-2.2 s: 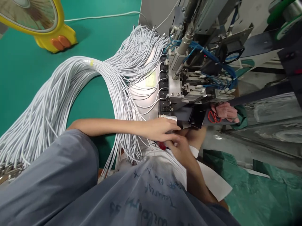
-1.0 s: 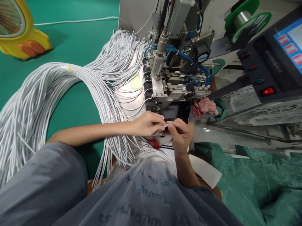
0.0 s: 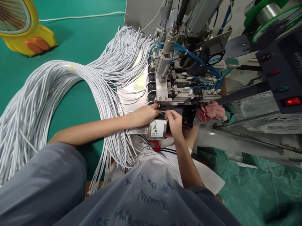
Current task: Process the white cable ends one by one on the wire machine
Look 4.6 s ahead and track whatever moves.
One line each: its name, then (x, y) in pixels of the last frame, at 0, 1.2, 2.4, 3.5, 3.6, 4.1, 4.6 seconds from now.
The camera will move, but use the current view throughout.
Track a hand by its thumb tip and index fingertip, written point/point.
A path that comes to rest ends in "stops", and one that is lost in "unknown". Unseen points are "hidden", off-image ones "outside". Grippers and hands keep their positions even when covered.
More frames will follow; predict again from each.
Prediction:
white cable: (161, 112) (157, 113) (150, 102) stops
white cable: hidden hidden (144, 154) (167, 139) (166, 136) (164, 130) (163, 112)
left hand: (158, 113)/(154, 116) (147, 114)/(146, 116) (169, 147)/(171, 138) (168, 139)/(165, 139) (166, 134)/(164, 136) (168, 131)/(161, 130) (159, 114)/(160, 117)

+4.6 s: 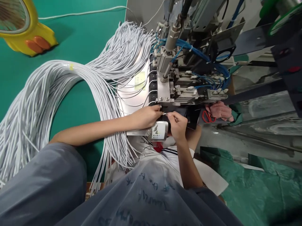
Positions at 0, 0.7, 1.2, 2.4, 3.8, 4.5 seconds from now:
white cable: (164, 114) (165, 111) (164, 111) (150, 102) stops
white cable: hidden hidden hidden (143, 151) (165, 125) (165, 122)
left hand: (160, 116)/(161, 118) (154, 115)/(162, 113) (152, 115)/(159, 113) (168, 146)/(168, 142) (163, 125)/(159, 128) (160, 122)/(160, 124)
right hand: (170, 114)/(167, 119) (167, 110)/(167, 117) (167, 109)/(166, 117) (151, 141)/(148, 142) (167, 127)/(164, 131) (170, 122)/(166, 129)

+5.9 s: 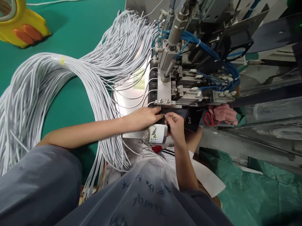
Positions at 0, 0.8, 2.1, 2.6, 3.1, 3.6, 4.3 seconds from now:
white cable: (163, 116) (158, 115) (151, 103) stops
white cable: hidden hidden (142, 162) (173, 152) (166, 147) (165, 139) (168, 130)
left hand: (154, 117)/(161, 115) (144, 116)/(143, 119) (165, 169)/(168, 159) (168, 157)/(167, 159) (165, 151)/(164, 153) (162, 139)/(159, 140) (161, 132)/(167, 135)
right hand: (165, 115)/(165, 118) (166, 111)/(166, 118) (146, 156)/(141, 153) (179, 161)/(180, 152) (168, 149)/(166, 146) (167, 143)/(163, 146) (171, 131)/(168, 133)

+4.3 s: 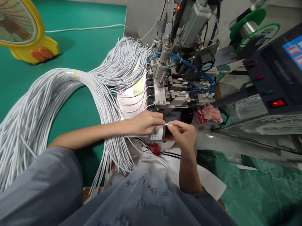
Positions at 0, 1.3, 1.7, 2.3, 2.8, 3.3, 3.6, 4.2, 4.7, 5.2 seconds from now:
white cable: (166, 124) (161, 116) (160, 115) (155, 113) (150, 106) stops
white cable: hidden hidden hidden hidden (144, 151) (170, 139) (168, 137) (166, 135) (165, 129) (163, 118)
left hand: (161, 125)/(166, 128) (152, 118)/(158, 116) (152, 117)/(159, 115) (144, 115)/(146, 116) (165, 138)/(163, 135) (167, 138)/(169, 141) (168, 138)/(167, 142) (165, 136)/(164, 139) (162, 128)/(160, 131) (159, 120)/(160, 124)
right hand: (168, 124)/(166, 127) (163, 112)/(162, 118) (163, 112)/(163, 119) (170, 117)/(168, 123) (145, 148)/(143, 150) (173, 142)/(172, 137) (168, 137)/(168, 135) (166, 136)/(165, 135) (167, 131)/(165, 132) (166, 118)/(163, 120)

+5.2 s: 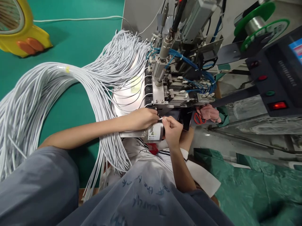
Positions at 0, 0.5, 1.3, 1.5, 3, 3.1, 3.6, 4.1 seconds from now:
white cable: (161, 118) (159, 115) (159, 116) (159, 116) (159, 115) (159, 115) (155, 114) (153, 108)
left hand: (157, 121)/(157, 124) (151, 117)/(155, 115) (151, 116)/(157, 115) (151, 116)/(157, 115) (151, 116)/(156, 115) (150, 116)/(156, 114) (142, 115)/(143, 118) (150, 120)/(151, 122)
right hand: (164, 119)/(161, 121) (162, 113)/(162, 119) (161, 113)/(162, 119) (161, 114)/(161, 119) (161, 112)/(160, 118) (160, 112)/(161, 118) (170, 117)/(168, 125) (127, 144)/(124, 145)

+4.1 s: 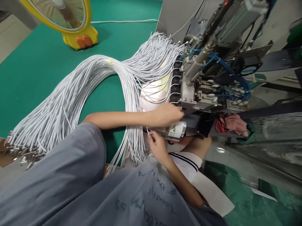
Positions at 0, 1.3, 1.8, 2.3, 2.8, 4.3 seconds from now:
white cable: (178, 108) (173, 104) (173, 104) (173, 104) (173, 104) hidden
white cable: (148, 131) (191, 129) (195, 126) (192, 124) (185, 114) (175, 103)
left hand: (177, 118)/(175, 121) (190, 131)/(183, 131) (192, 129)/(189, 130) (188, 123)/(185, 127) (176, 116)/(176, 117) (169, 106)/(168, 109)
right hand: (149, 137)/(145, 137) (193, 128)/(187, 129) (196, 125)/(189, 127) (195, 122)/(191, 132) (188, 115)/(185, 117) (143, 138)/(140, 138)

